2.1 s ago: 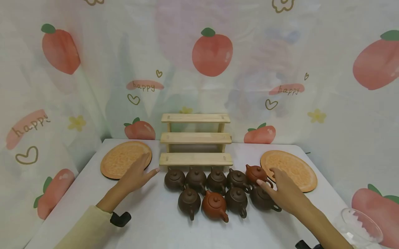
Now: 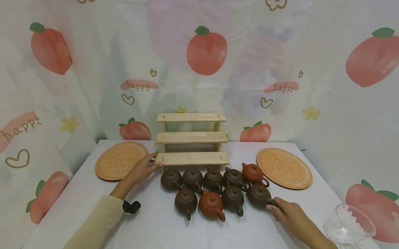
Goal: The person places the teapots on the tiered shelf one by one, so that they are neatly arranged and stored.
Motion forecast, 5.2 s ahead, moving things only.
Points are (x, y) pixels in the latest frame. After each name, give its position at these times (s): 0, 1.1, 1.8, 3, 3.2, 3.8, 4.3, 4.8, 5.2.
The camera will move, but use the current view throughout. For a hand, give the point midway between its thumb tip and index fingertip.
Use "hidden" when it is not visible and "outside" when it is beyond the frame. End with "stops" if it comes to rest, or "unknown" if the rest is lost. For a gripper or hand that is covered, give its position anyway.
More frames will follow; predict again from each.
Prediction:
dark brown clay teapot: (259, 195) (258, 184) (246, 157) (220, 115) (220, 113) (217, 113) stops
right hand: (276, 208) (276, 198) (262, 169) (233, 124) (232, 121) (228, 119) (229, 120) (239, 132) (250, 152)

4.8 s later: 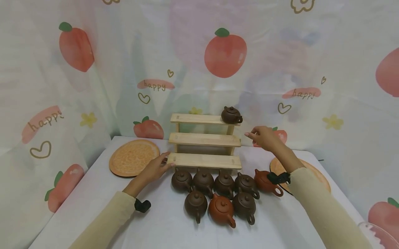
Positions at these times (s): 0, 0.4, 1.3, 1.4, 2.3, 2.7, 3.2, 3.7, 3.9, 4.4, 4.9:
red clay teapot: (265, 181) (265, 181) (265, 181) (265, 181) (266, 181) (265, 181) (265, 181) (264, 177) (264, 173) (256, 165) (244, 158)
right hand: (254, 137) (265, 158) (277, 188) (277, 188) (279, 193) (279, 193) (279, 192) (279, 189) (279, 186) (271, 177) (259, 170)

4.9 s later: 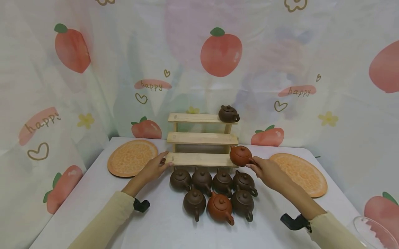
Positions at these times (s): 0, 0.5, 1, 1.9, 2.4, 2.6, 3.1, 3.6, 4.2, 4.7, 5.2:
red clay teapot: (241, 156) (229, 147) (215, 132) (208, 113) stops
right hand: (256, 167) (243, 158) (230, 142) (221, 123) (220, 122) (220, 121) (220, 123) (227, 132) (244, 159) (258, 182) (257, 192)

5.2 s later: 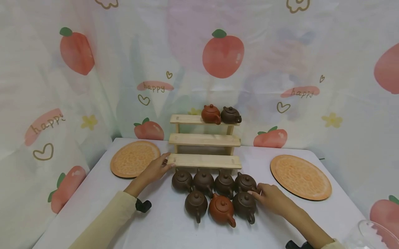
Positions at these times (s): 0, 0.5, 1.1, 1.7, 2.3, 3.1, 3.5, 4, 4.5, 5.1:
dark brown clay teapot: (245, 183) (246, 183) (246, 184) (246, 182) (245, 173) (226, 157) (213, 149) (196, 133) (190, 118) (189, 114)
right hand: (259, 194) (261, 194) (261, 195) (262, 193) (261, 184) (241, 167) (229, 159) (212, 143) (203, 126) (201, 116)

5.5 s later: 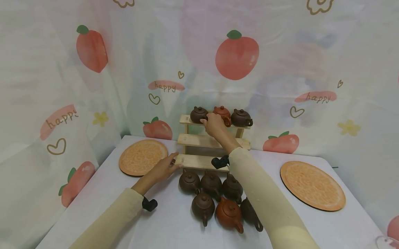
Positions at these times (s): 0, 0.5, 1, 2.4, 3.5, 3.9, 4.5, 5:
dark brown clay teapot: (249, 212) (249, 212) (249, 212) (249, 212) (259, 208) (259, 206) (257, 200) (256, 184)
right hand: (210, 117) (211, 126) (221, 140) (267, 229) (273, 221) (273, 221) (272, 214) (271, 198)

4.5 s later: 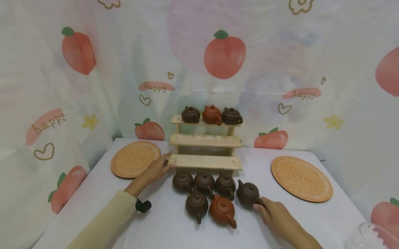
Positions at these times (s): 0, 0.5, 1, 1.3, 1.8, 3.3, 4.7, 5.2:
dark brown clay teapot: (248, 195) (247, 180) (244, 156) (238, 145) (233, 137) stops
right hand: (262, 208) (261, 193) (258, 169) (253, 157) (246, 148) (247, 151) (239, 196) (241, 195)

